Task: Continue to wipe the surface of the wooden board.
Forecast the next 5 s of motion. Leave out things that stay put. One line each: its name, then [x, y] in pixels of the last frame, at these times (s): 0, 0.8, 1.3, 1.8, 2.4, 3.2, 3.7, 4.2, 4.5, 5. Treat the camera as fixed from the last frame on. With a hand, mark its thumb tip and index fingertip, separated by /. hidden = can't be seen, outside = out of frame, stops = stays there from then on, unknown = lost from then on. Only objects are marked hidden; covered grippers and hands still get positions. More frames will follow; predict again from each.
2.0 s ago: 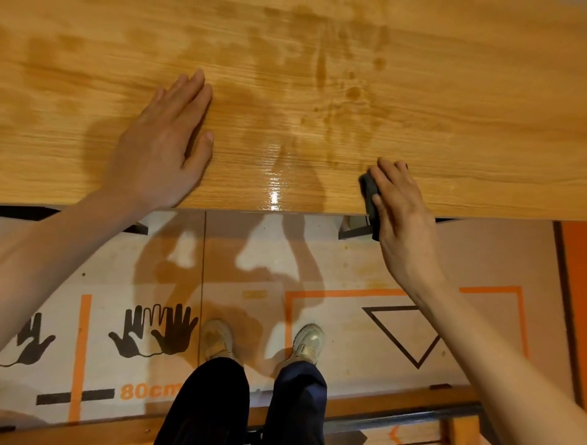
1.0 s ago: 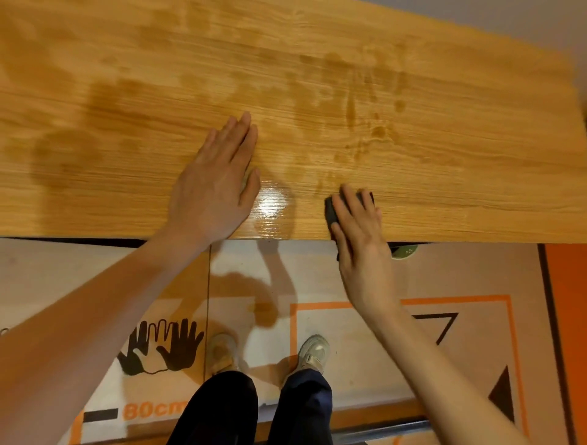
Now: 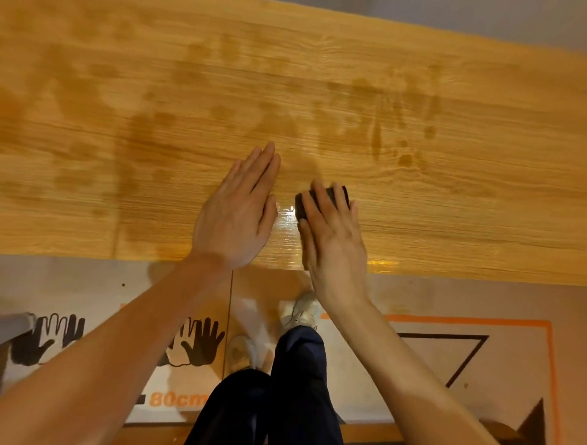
dark gray sponge pad: [321, 204] [448, 201] [424, 181] [319, 135] [358, 131] [402, 161] [372, 153] [340, 145] [337, 92] [325, 75]
left hand: [272, 190]/[272, 151] [273, 196]/[266, 154] [275, 194]/[270, 150] [268, 108]/[264, 74] [266, 111]/[265, 73] [269, 114]/[268, 78] [270, 113]/[268, 77] [271, 112]/[268, 75] [274, 110]/[271, 74] [274, 112]/[274, 77]
right hand: [305, 216]/[307, 187] [436, 215]/[438, 189] [419, 197]/[420, 170] [309, 167]/[299, 124] [341, 151]/[344, 112] [388, 169]/[398, 145] [358, 164]/[371, 136] [321, 161]/[325, 129] [321, 102]/[326, 76] [309, 84]/[313, 57]

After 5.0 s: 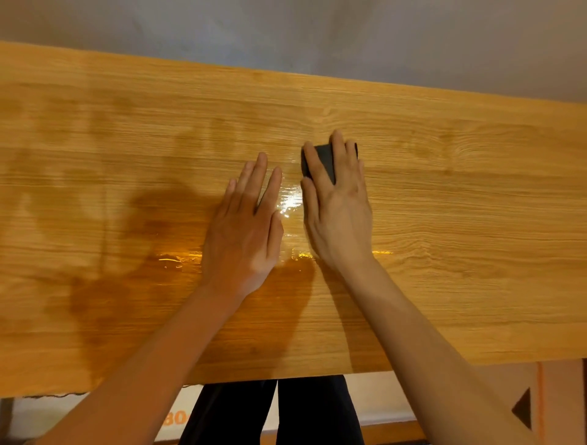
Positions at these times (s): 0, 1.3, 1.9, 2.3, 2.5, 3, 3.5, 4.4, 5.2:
dark gray sponge pad: [328, 162] [455, 141] [405, 167] [372, 154] [343, 95] [482, 95] [472, 83] hidden [185, 59]
left hand: [275, 206]/[273, 165] [284, 128]/[280, 89] [281, 128]/[277, 87] [282, 125]/[277, 88] [281, 127]/[276, 88] [285, 124]/[279, 90] [281, 127]/[278, 88] [279, 129]/[272, 91] [80, 138]/[63, 96]
right hand: [311, 174]/[315, 140] [442, 148]/[447, 119] [388, 190]/[392, 153] [357, 169]/[360, 136] [330, 110]/[332, 76] [472, 99]/[482, 73] [472, 83]/[468, 77] [318, 58]/[317, 70] [184, 34]/[205, 66]

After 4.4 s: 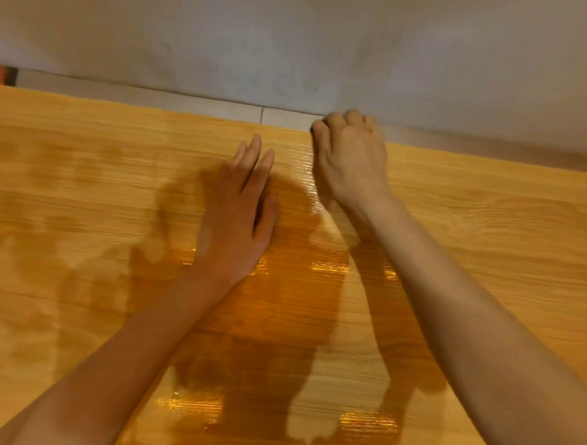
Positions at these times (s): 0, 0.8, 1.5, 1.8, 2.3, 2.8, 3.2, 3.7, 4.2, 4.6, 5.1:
dark gray sponge pad: hidden [187, 108] [313, 128] [269, 204] [252, 191] [212, 171] [180, 199] [135, 203] [272, 193] [178, 197] [142, 208]
left hand: [271, 190]/[269, 148] [72, 186]/[63, 143] [79, 186]/[70, 141] [77, 184]/[67, 141] [80, 185]/[70, 142] [85, 186]/[67, 141] [86, 184]/[70, 139] [81, 181]/[70, 138] stops
right hand: [321, 117]/[324, 123] [186, 86]/[208, 113] [302, 138]/[313, 106] [259, 220]/[273, 184] [240, 207]/[244, 172] [197, 187]/[201, 152] [162, 218]/[166, 182] [117, 224]/[121, 190] [256, 195]/[280, 170] [165, 210]/[179, 177] [124, 224]/[130, 189]

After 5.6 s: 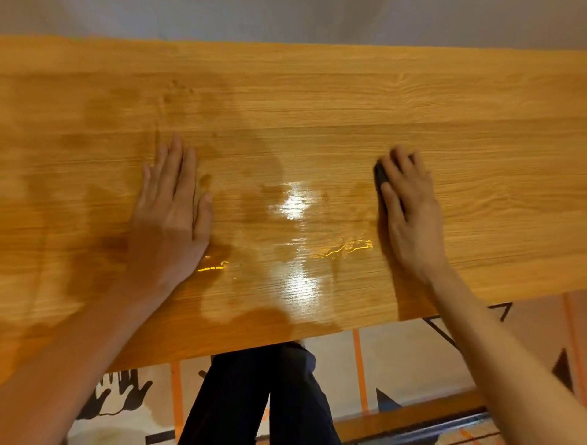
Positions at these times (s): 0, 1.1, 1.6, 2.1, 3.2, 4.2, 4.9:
dark gray sponge pad: [393, 178] [352, 186] [326, 185] [289, 184] [257, 229] [312, 260] [261, 287]
left hand: [202, 190]/[183, 148] [203, 186]/[182, 143] [201, 188]/[182, 143] [200, 186]/[180, 142] [204, 187]/[180, 139] [178, 264]/[161, 217] [177, 261]/[159, 218]
right hand: [388, 183]/[386, 156] [342, 204]/[336, 177] [313, 204]/[308, 181] [281, 206]/[269, 185] [249, 250]/[240, 224] [297, 269]/[299, 244] [254, 311]/[248, 281]

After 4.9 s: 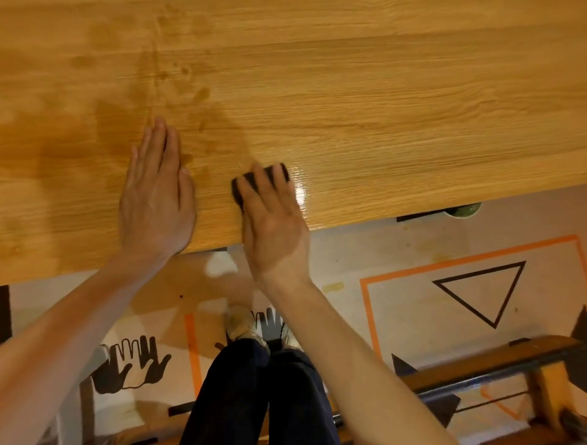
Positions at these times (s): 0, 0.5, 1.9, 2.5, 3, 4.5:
dark gray sponge pad: [260, 185] [328, 185] [290, 217] [252, 225] [206, 232] [116, 197]
left hand: [182, 163]/[163, 125] [183, 162]/[163, 125] [131, 195]/[123, 159] [118, 198]/[107, 159] [23, 200]/[8, 159] [31, 202]/[6, 156]
right hand: [255, 208]/[248, 180] [318, 199]/[316, 172] [293, 240]/[278, 217] [253, 244]/[240, 226] [220, 251]/[197, 230] [100, 213]/[103, 181]

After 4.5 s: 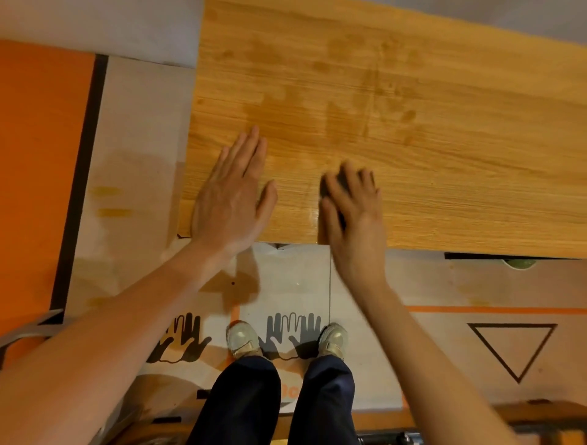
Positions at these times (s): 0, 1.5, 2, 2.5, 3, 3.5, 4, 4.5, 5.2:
dark gray sponge pad: [345, 188] [345, 140] [417, 170] [407, 156] [387, 140] [349, 121] [419, 107] [421, 83] [410, 42]
left hand: [273, 176]/[259, 133] [275, 178]/[262, 136] [267, 95]/[259, 58] [269, 89]/[258, 55] [274, 91]/[261, 54] [271, 94]/[260, 55] [268, 90]/[260, 54] [270, 93]/[261, 57] [272, 28]/[264, 1]
right hand: [329, 198]/[332, 171] [333, 156]/[330, 135] [409, 186]/[399, 163] [395, 171]/[386, 149] [370, 156]/[366, 129] [331, 137]/[330, 109] [409, 104]/[416, 93] [410, 85]/[413, 75] [407, 44]/[401, 28]

